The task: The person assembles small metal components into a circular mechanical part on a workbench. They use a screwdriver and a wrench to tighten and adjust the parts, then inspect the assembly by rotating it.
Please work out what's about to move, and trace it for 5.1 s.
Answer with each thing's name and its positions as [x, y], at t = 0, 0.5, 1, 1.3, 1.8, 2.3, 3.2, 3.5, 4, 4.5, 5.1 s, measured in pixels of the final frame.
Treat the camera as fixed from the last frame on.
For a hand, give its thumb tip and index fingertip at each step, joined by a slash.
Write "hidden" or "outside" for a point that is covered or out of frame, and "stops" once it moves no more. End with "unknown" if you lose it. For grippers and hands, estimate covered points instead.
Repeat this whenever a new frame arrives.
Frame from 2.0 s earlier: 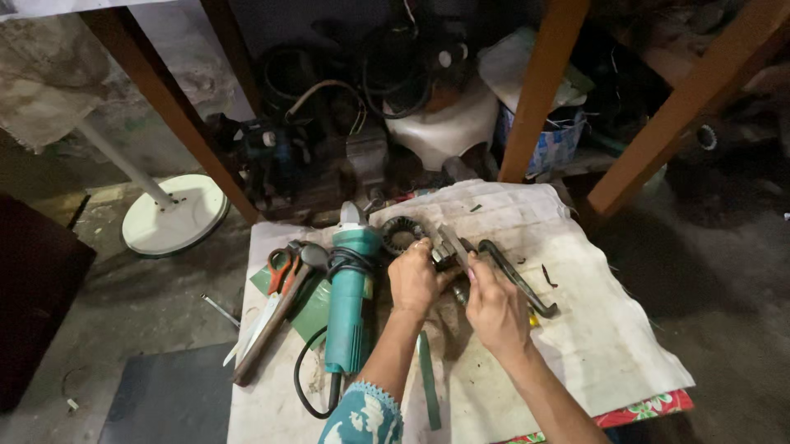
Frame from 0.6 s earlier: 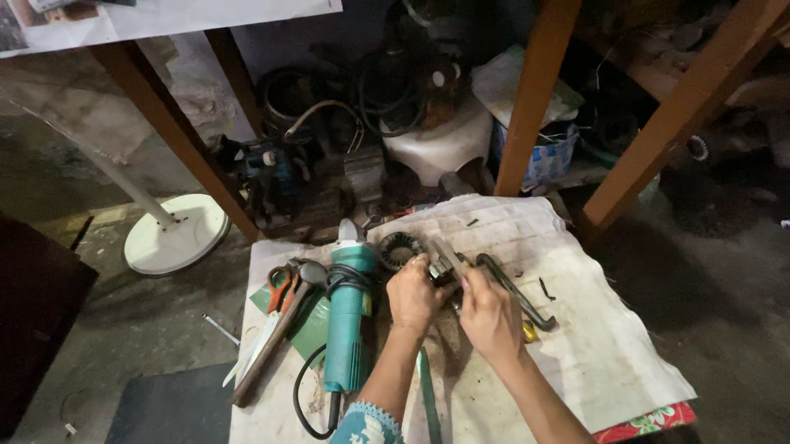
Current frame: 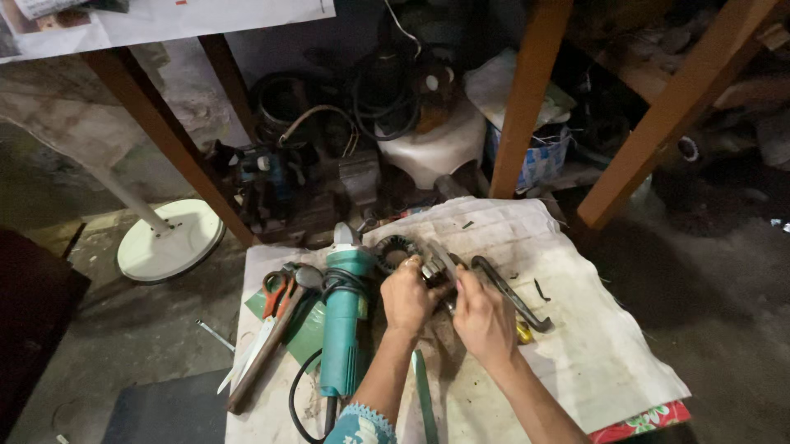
flat metal file: [446, 263] [458, 296] [504, 288] [467, 273] [441, 267] [436, 274] [449, 293] [454, 290] [450, 270] [443, 266] [446, 278]
left hand: [446, 286]/[422, 265] [440, 298]/[414, 266] [464, 291]/[436, 272] [459, 283]/[424, 271] [448, 284]/[426, 270] [441, 289]/[421, 271] [445, 302]/[412, 284] [454, 299]/[416, 264] [455, 298]/[422, 266] [448, 298]/[418, 266] [449, 292]/[409, 262]
right hand: [460, 283]/[457, 269] [485, 316]/[484, 298] [504, 316]/[512, 306] [487, 296]/[486, 288] [460, 283]/[456, 264] [448, 291]/[443, 274] [461, 312]/[464, 300] [460, 304]/[468, 306] [465, 293]/[474, 301] [459, 292]/[464, 297] [461, 300]/[468, 306]

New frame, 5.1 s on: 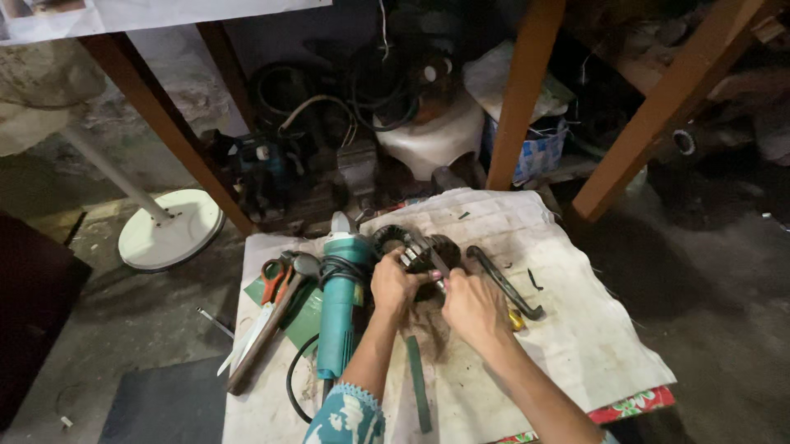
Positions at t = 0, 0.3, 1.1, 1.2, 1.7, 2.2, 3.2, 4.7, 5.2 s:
flat metal file: [438, 260] [440, 255] [436, 262] [439, 263] [426, 251] [420, 245] [430, 242] stops
right hand: [452, 281]/[459, 287] [455, 282]/[462, 288] [450, 287]/[458, 292] [448, 286]/[456, 291] [444, 277]/[448, 282] [439, 270]/[445, 275] [447, 269]/[457, 263] [441, 263]/[448, 266] [444, 271]/[450, 272]

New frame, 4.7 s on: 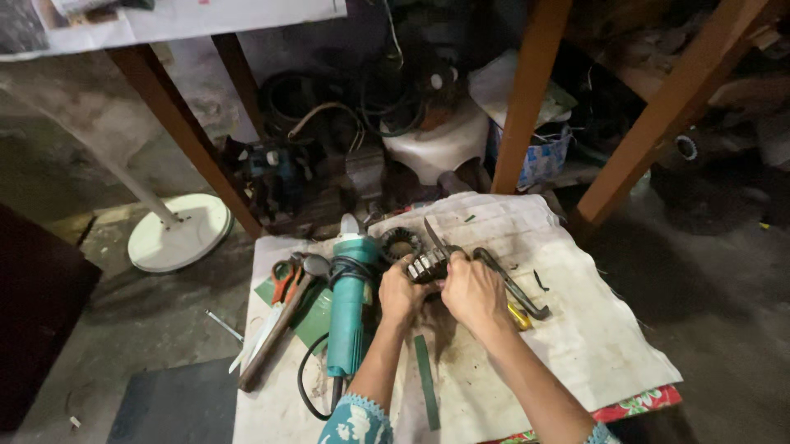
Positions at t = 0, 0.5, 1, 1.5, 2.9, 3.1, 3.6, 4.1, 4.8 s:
slotted metal motor stator with shaft: [433, 265] [432, 264] [430, 268] [435, 275] [446, 259] stops
flat metal file: [438, 243] [438, 247] [441, 251] [440, 257] [455, 246] [448, 248] [450, 260] [454, 278] [453, 275]
left hand: [444, 285]/[413, 255] [445, 285]/[414, 255] [443, 291]/[412, 260] [441, 290]/[420, 266] [458, 276]/[427, 248] [457, 277]/[425, 249] [451, 273]/[430, 263] [450, 292]/[428, 259] [435, 289]/[423, 270]
right hand: [451, 267]/[458, 270] [454, 274]/[461, 275] [451, 280]/[456, 282] [451, 287]/[458, 295] [471, 271]/[469, 249] [470, 275]/[466, 250] [462, 280]/[463, 272] [466, 290]/[471, 297] [468, 295]/[471, 298]

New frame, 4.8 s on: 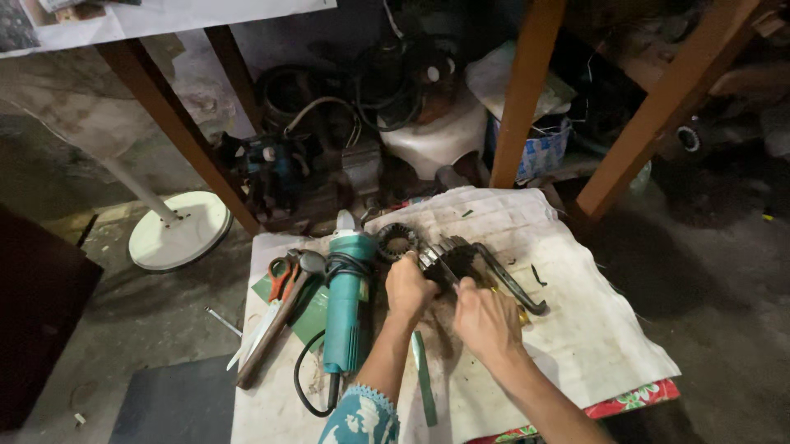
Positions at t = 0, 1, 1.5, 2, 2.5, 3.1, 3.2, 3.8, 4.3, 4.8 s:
flat metal file: [448, 273] [448, 273] [452, 276] [452, 277] [448, 274] [464, 244] [452, 244] [446, 258] stops
right hand: [464, 293]/[467, 296] [461, 293]/[466, 299] [468, 298]/[471, 302] [469, 300]/[472, 304] [466, 294]/[468, 296] [485, 276]/[491, 281] [472, 267]/[480, 273] [463, 285]/[471, 289] [466, 282]/[472, 288] [464, 278]/[470, 283]

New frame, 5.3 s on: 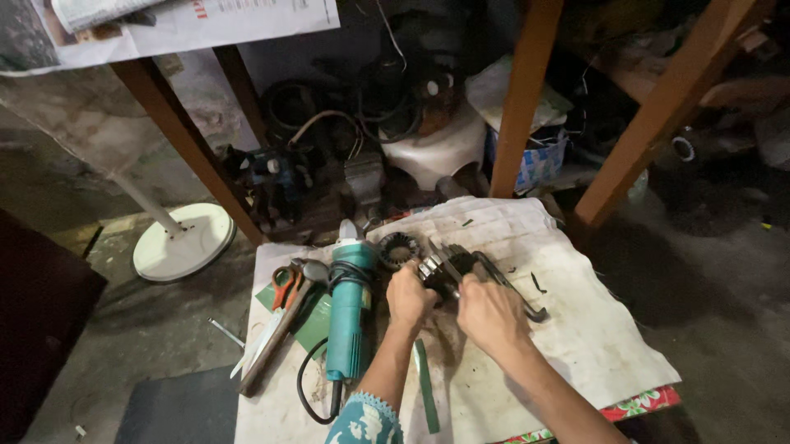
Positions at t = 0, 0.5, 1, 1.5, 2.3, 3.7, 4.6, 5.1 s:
slotted metal motor stator with shaft: [442, 268] [426, 270] [440, 263] [433, 265] [445, 259] stops
flat metal file: [446, 263] [466, 273] [472, 257] [460, 255] [443, 261] [437, 261] [441, 261] [435, 249]
left hand: [432, 294]/[423, 266] [436, 301]/[420, 268] [457, 282]/[425, 257] [448, 278]/[427, 263] [447, 276]/[426, 258] [425, 285]/[419, 270] [424, 280]/[415, 269] [425, 277]/[420, 268]
right hand: [465, 289]/[469, 292] [492, 308]/[500, 314] [486, 286]/[494, 295] [470, 281]/[481, 283] [457, 278]/[461, 282] [452, 284]/[456, 287] [457, 280]/[460, 282] [454, 272]/[457, 276]

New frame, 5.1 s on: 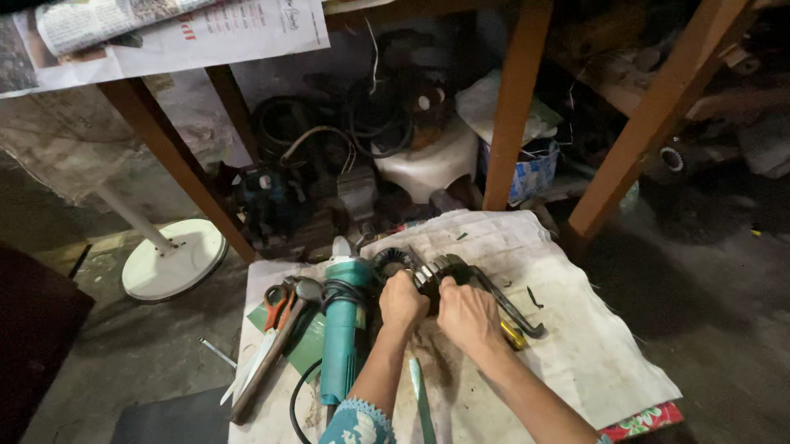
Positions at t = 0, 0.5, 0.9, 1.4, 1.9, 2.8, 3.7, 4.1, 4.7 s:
slotted metal motor stator with shaft: [439, 274] [440, 271] [441, 274] [440, 274] [441, 275] [433, 278] [432, 278] [430, 278] [421, 281]
flat metal file: [427, 268] [427, 269] [440, 285] [441, 286] [448, 297] [437, 269] [419, 262] [420, 265] [451, 274]
left hand: [418, 297]/[412, 287] [418, 295]/[412, 284] [417, 295]/[412, 283] [415, 295]/[412, 286] [416, 299]/[410, 289] [412, 302]/[409, 288] [413, 303]/[408, 292] [412, 303]/[408, 291] [433, 304]/[416, 267]
right hand: [447, 292]/[450, 296] [446, 289]/[449, 294] [456, 305]/[460, 309] [457, 308]/[462, 314] [468, 319]/[472, 326] [456, 293]/[468, 301] [441, 285]/[445, 292] [443, 291]/[448, 297] [468, 304]/[479, 314]

